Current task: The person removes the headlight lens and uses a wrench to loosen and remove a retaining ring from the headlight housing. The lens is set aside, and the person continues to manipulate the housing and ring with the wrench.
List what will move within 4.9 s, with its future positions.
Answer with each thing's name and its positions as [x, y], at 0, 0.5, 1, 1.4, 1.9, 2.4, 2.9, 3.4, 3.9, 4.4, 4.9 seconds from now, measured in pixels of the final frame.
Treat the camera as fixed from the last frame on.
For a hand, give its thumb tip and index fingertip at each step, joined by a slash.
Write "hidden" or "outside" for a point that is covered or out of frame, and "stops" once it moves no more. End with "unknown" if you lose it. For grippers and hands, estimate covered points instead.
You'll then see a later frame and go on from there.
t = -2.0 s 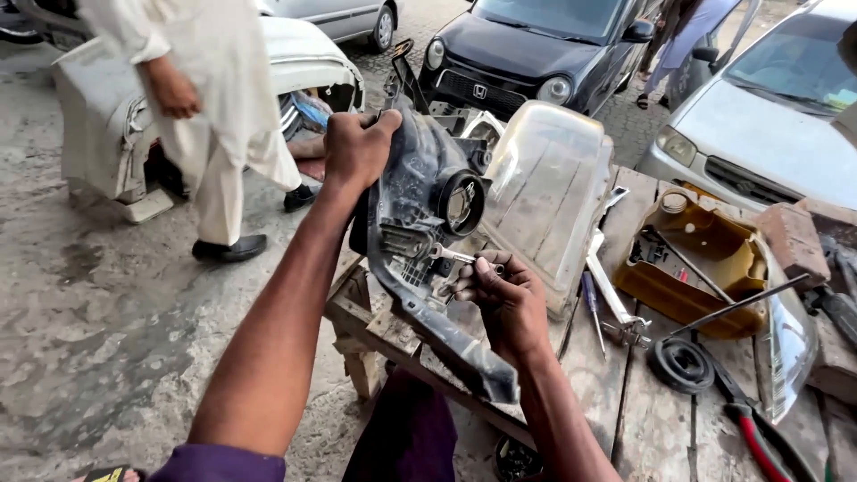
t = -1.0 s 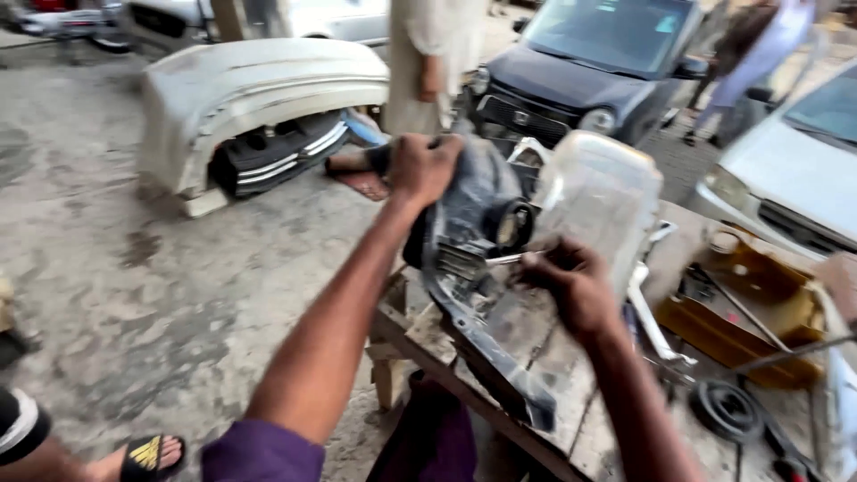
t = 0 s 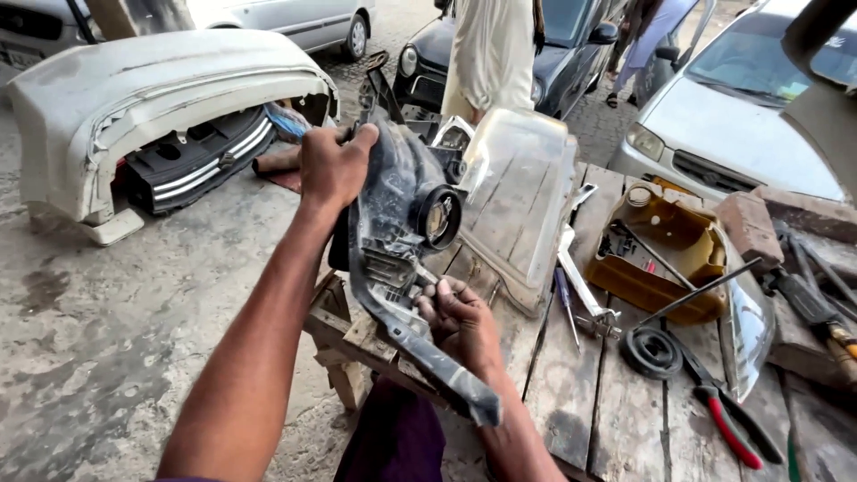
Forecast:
small silver wrench: [433, 280] [428, 279] [424, 282] [430, 250] [453, 258] [426, 281] [423, 280] [441, 236] [433, 272] [433, 264] [447, 236]
right hand: [442, 282]/[439, 282] [436, 291]/[436, 301] [429, 292]/[434, 309] [436, 228]/[445, 209] [479, 257]/[471, 261] [441, 289]/[431, 292] [431, 287]/[431, 313] [453, 219]/[456, 215] [458, 280]/[448, 274] [452, 260]/[445, 255] [481, 216]/[471, 214]

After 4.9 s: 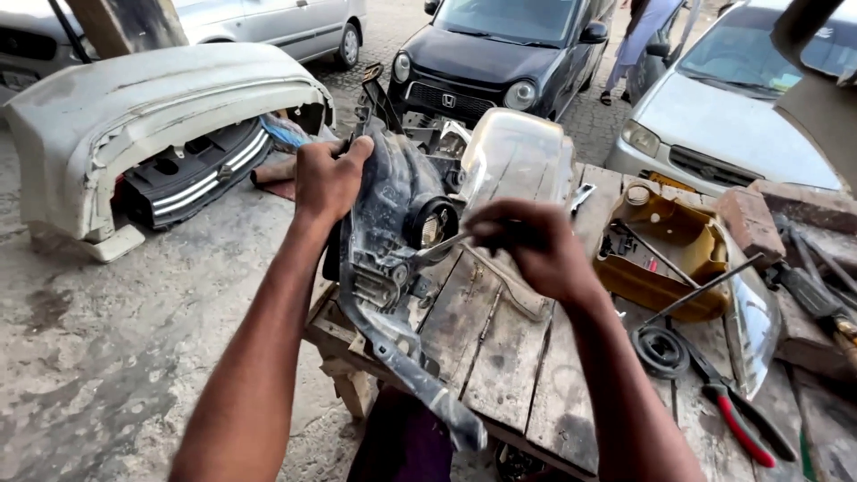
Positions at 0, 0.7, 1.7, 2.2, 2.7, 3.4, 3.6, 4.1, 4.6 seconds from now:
black headlight housing: [390, 229] [387, 224] [400, 236] [398, 216] [393, 214] [385, 233] [384, 241] [393, 232] [400, 243]
small silver wrench: [443, 246] [434, 289] [434, 266] [459, 276] [445, 284] [432, 265] [433, 269] [455, 291] [438, 295]
left hand: [365, 142]/[366, 165] [350, 144]/[352, 176] [395, 150]/[387, 174] [365, 141]/[361, 164] [356, 142]/[351, 178] [367, 147]/[356, 180] [378, 152]/[363, 184] [373, 140]/[360, 177] [386, 148]/[373, 181]
right hand: [475, 226]/[466, 224] [450, 294]/[441, 290] [453, 244]/[452, 242] [484, 277]/[478, 279] [463, 285]/[452, 290] [454, 249]/[453, 246] [449, 248]/[444, 244] [477, 295]/[472, 305] [457, 298]/[450, 299]

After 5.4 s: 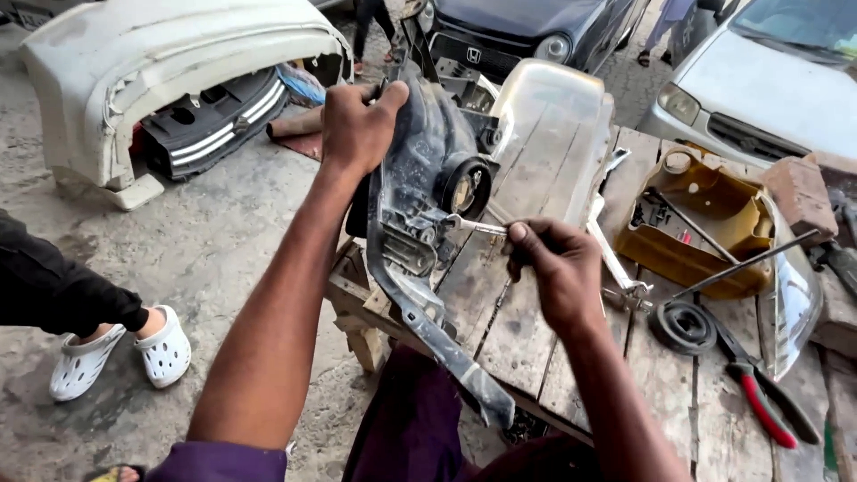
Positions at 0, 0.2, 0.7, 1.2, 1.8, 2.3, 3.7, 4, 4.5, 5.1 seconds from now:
black headlight housing: [419, 185] [423, 183] [418, 179] [417, 177] [414, 188] [422, 183] [438, 189] [432, 187] [419, 191] [416, 184]
small silver wrench: [486, 228] [476, 249] [457, 252] [451, 249] [492, 213] [456, 259] [481, 257] [460, 262] [461, 239] [480, 241]
left hand: [404, 90]/[394, 123] [400, 89]/[390, 122] [386, 89]/[381, 122] [385, 83]/[383, 112] [401, 89]/[390, 128] [399, 90]/[391, 114] [424, 87]/[403, 127] [411, 90]/[406, 123] [404, 88]/[397, 125] [393, 85]/[382, 126]
right hand: [512, 234]/[506, 237] [497, 257]/[490, 266] [475, 266]/[465, 280] [464, 267]/[462, 293] [525, 215]/[522, 223] [470, 272]/[462, 291] [505, 264]/[500, 288] [477, 274]/[466, 298] [491, 236]/[487, 249] [506, 248]/[502, 251]

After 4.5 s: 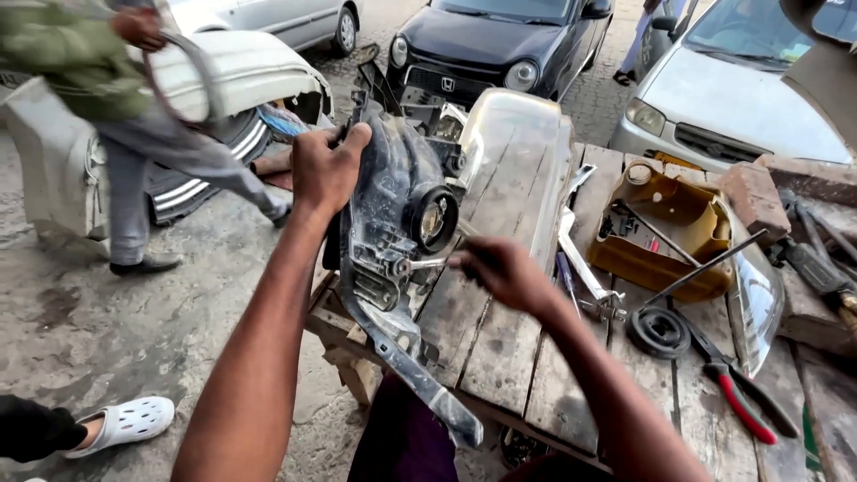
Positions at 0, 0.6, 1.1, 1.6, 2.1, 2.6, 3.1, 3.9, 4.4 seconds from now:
small silver wrench: [430, 264] [448, 264] [423, 278] [422, 281] [420, 278] [422, 255] [441, 280] [434, 288] [427, 288]
left hand: [366, 128]/[362, 161] [356, 125]/[348, 164] [342, 125]/[339, 164] [345, 128]/[348, 157] [337, 126]/[342, 164] [385, 139]/[376, 153] [352, 126]/[344, 164] [361, 128]/[349, 170] [366, 129]/[362, 161]
right hand: [457, 258]/[456, 271] [473, 269]/[470, 272] [441, 286]/[434, 299] [437, 292]/[435, 316] [435, 290]/[433, 313] [438, 227]/[442, 232] [465, 296]/[457, 309] [450, 300]/[443, 318] [437, 306]/[444, 331]

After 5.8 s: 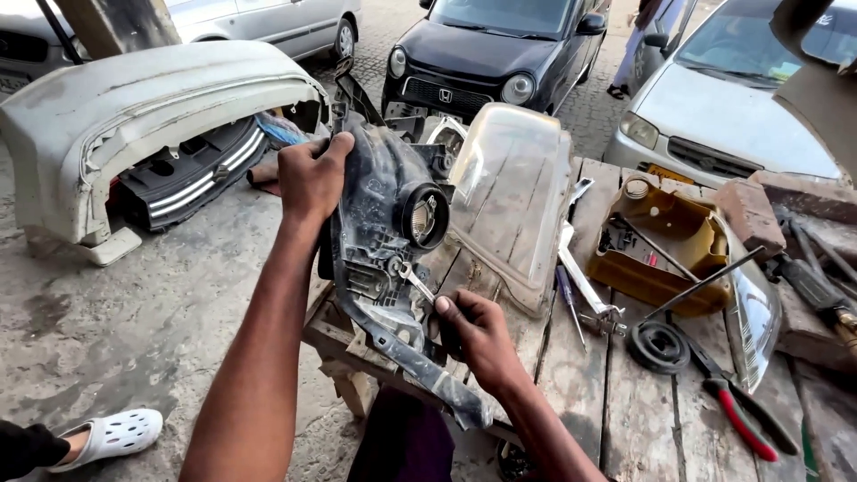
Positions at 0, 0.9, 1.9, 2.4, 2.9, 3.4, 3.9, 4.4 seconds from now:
black headlight housing: [379, 221] [390, 231] [385, 223] [398, 229] [397, 232] [391, 227] stops
small silver wrench: [422, 287] [431, 259] [418, 296] [429, 264] [455, 275] [424, 300] stops
left hand: [351, 132]/[344, 177] [379, 145]/[373, 157] [353, 138]/[346, 173] [378, 142]/[367, 179] [366, 139]/[357, 177] [358, 140]/[352, 177] [361, 143]/[358, 161] [351, 142]/[351, 162]
right hand: [441, 301]/[430, 315] [464, 239]/[451, 247] [428, 314]/[447, 342] [451, 232]/[452, 242] [480, 289]/[470, 300] [436, 319]/[430, 334] [429, 323]/[434, 347] [433, 320]/[436, 344]

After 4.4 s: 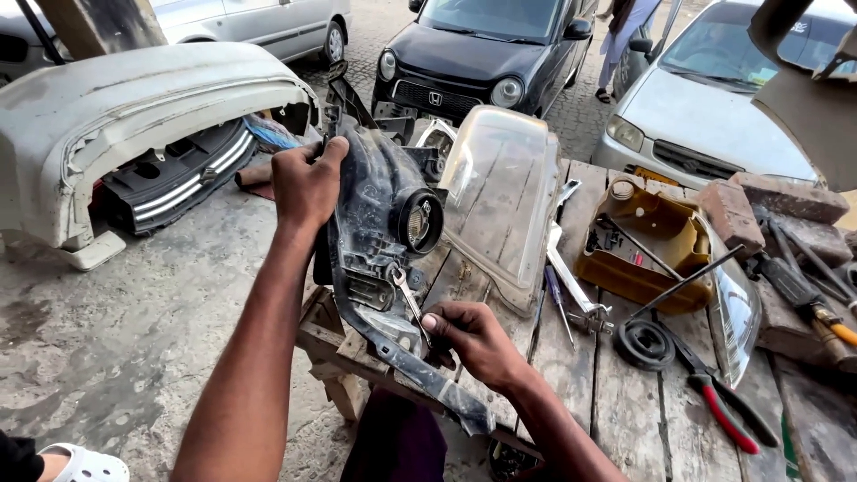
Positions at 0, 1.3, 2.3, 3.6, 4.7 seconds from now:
black headlight housing: [376, 226] [393, 230] [394, 227] [381, 215] [381, 219]
small silver wrench: [412, 303] [440, 268] [425, 258] [425, 269] [416, 250]
left hand: [340, 141]/[340, 162] [373, 141]/[365, 152] [386, 142]/[379, 159] [357, 129]/[351, 165] [360, 131]/[357, 162]
right hand: [423, 317]/[426, 341] [468, 263]/[461, 277] [446, 231]/[434, 231] [444, 277]/[431, 278] [442, 236]/[429, 240]

